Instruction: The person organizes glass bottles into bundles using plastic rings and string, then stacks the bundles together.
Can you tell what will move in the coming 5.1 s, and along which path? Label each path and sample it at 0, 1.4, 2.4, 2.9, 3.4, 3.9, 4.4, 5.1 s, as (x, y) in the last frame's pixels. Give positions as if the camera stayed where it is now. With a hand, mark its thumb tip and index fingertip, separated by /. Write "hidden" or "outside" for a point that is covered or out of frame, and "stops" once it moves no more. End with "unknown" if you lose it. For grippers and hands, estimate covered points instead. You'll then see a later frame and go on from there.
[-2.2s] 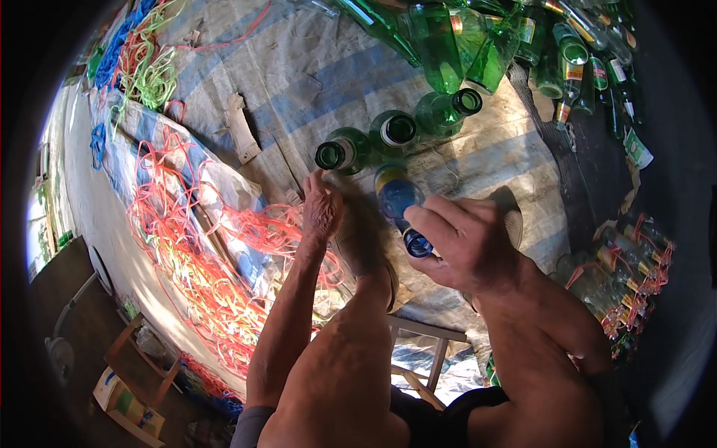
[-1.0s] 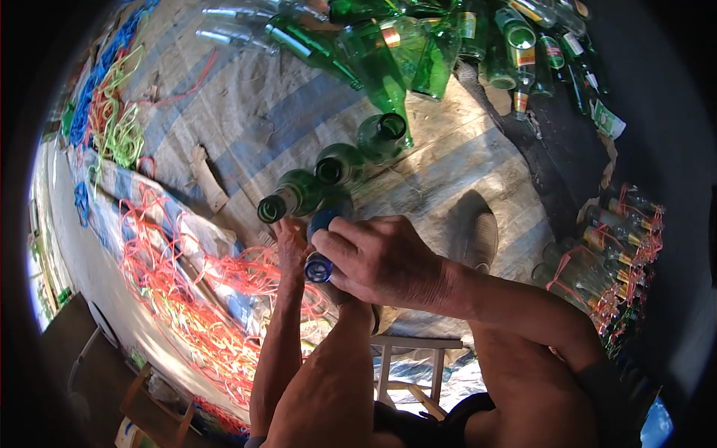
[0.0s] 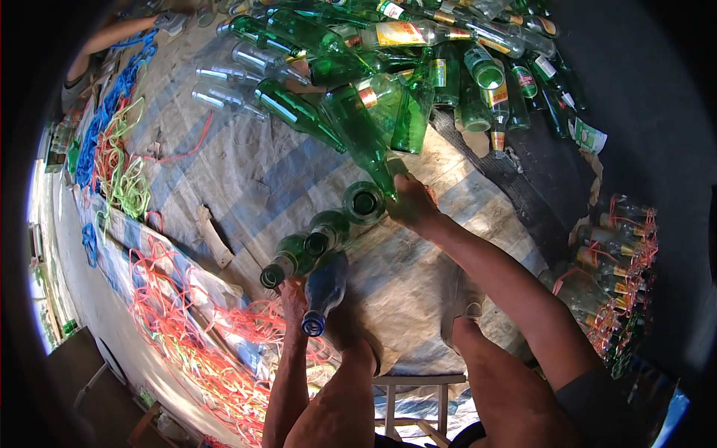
green glass bottle: (358, 132) (443, 187) (367, 267) (353, 257) (358, 266) stops
green glass bottle: (413, 110) (413, 110) (413, 110) (413, 110) (413, 110) (415, 108) (430, 161) (444, 195)
left hand: (317, 283)/(295, 270) (322, 281)/(306, 264) (328, 280)/(295, 258) (325, 284)/(296, 263) (324, 288)/(310, 266) (320, 290)/(307, 270) (323, 289)/(309, 266) (326, 286)/(312, 265)
right hand: (385, 198)/(396, 186) (510, 236)/(516, 233) (395, 296)/(401, 283) (371, 296)/(363, 271) (407, 177)/(429, 164) (397, 148)/(408, 147) (425, 210)/(447, 206) (436, 200)/(444, 191)

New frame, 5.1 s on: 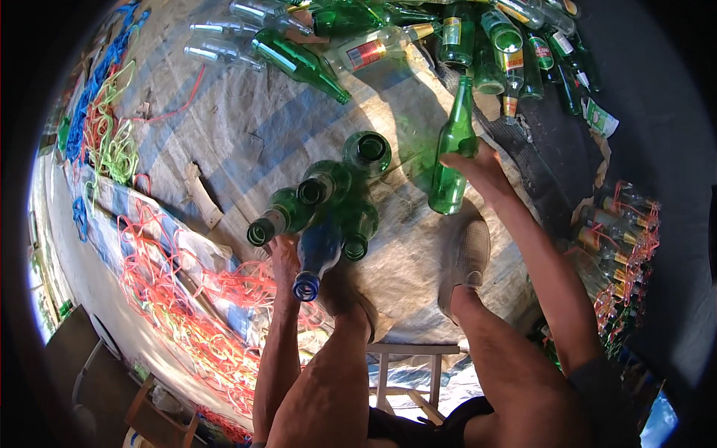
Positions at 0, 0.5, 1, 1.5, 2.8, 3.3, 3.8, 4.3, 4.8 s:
green glass bottle: (454, 155) (423, 183) (400, 193) stops
green glass bottle: (298, 64) (298, 64) (298, 64) (298, 64) (298, 64) (295, 64) (303, 59) (324, 74) (397, 98)
left hand: (320, 246)/(307, 223) (319, 242)/(304, 222) (320, 242)/(300, 220) (319, 247)/(298, 224) (325, 250)/(300, 229) (322, 243)/(299, 233) (322, 241)/(298, 229) (320, 240)/(299, 230) (326, 248)/(291, 230)
right hand: (443, 159)/(452, 151) (405, 210)/(419, 164) (392, 209)/(399, 162) (392, 206)/(392, 172) (365, 107)/(372, 95) (326, 104)/(333, 112) (341, 86)/(354, 102) (377, 91)/(394, 90) (450, 107)/(461, 99)

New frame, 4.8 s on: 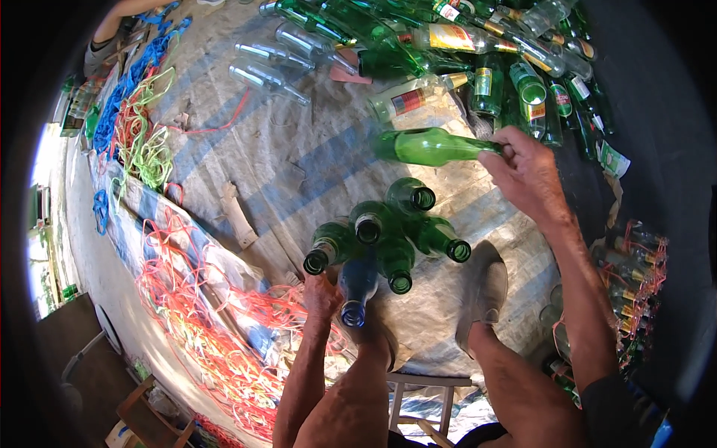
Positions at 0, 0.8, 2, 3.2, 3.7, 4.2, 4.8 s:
green glass bottle: (435, 147) (512, 186) (394, 308) (379, 313) stops
green bottle with pale label: (527, 82) (527, 82) (527, 82) (527, 82) (522, 78) (525, 83) (536, 95)
left hand: (353, 279)/(320, 259) (346, 275)/(334, 248) (346, 272)/(333, 243) (336, 275)/(316, 260) stops
right hand: (482, 159)/(492, 152) (538, 188)/(548, 183) (409, 348)/(398, 323) (527, 162)/(528, 160) (522, 78)/(531, 97) (530, 80)/(536, 98) (550, 98)/(546, 111)

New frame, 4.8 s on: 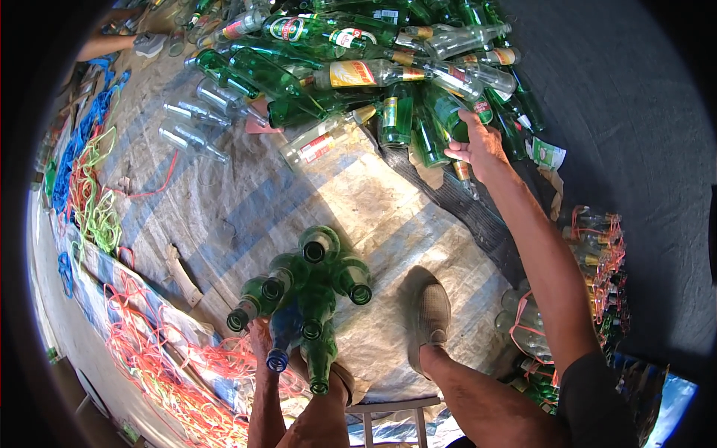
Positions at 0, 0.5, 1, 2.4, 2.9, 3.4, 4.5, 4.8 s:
green bottle with pale label: (447, 111) (459, 125) (465, 172) (440, 223) (424, 283) (365, 329) (349, 332) (349, 332)
left hand: (285, 324)/(264, 313) (284, 326)/(262, 313) (283, 326)/(260, 311) (285, 319)/(265, 298) (293, 320)/(266, 293) (291, 319)/(263, 301) (283, 321)/(265, 306) (282, 322)/(264, 308)
right hand: (461, 111)/(462, 124) (481, 133)/(473, 144) (490, 197)/(476, 204) (429, 229)/(449, 205) (416, 300)/(427, 261) (370, 331)/(358, 305) (435, 185)/(455, 164) (427, 165)/(452, 150)

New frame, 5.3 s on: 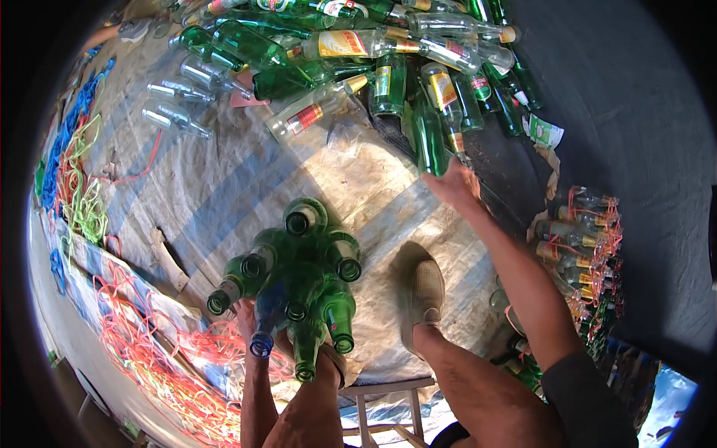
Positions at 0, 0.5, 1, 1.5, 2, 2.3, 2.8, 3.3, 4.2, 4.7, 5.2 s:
green glass bottle: (429, 137) (437, 198) (453, 205) (388, 281) (372, 285) stops
right hand: (425, 177)/(451, 167) (433, 227)/(458, 212) (437, 227)/(455, 195) (379, 291)/(379, 253) (363, 290)/(365, 255) (368, 286)/(366, 252) (364, 280)/(360, 255) (380, 277)/(368, 249) (381, 109)/(414, 102) (381, 109)/(404, 114) (379, 116)/(408, 114)

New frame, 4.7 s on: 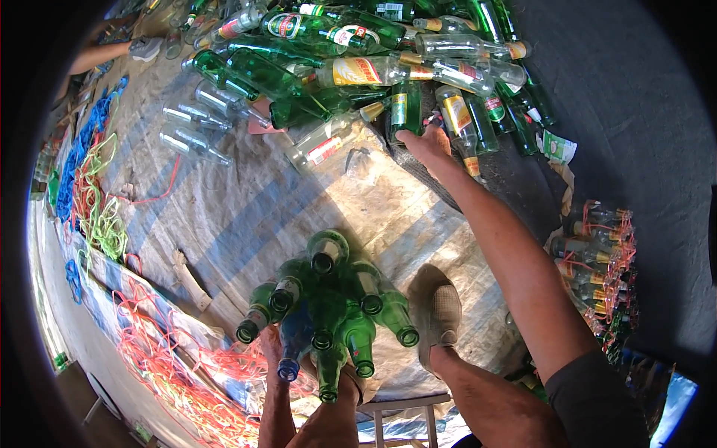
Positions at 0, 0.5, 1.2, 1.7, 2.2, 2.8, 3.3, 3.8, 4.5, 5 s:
green bottle with yellow label and white neck label: (404, 110) (406, 113) (415, 129) (430, 164) (460, 234) (474, 228) (487, 226) (494, 220) (493, 210) (493, 210)
left hand: (293, 327)/(276, 320) (296, 331)/(279, 312) (294, 331)/(278, 312) (290, 328)/(276, 309) (287, 323)/(276, 306) (271, 337)/(267, 329) (270, 336)/(269, 331) (294, 315)/(270, 295) (238, 376)/(232, 374) (217, 362)/(201, 347)
right hand: (397, 133)/(420, 137) (395, 141)/(424, 137) (407, 156)/(415, 151) (428, 198)/(442, 193) (466, 284)/(483, 267) (460, 244)/(479, 220) (470, 240)/(486, 218) (481, 235)/(496, 213) (491, 313)/(495, 297) (487, 330)/(490, 317)

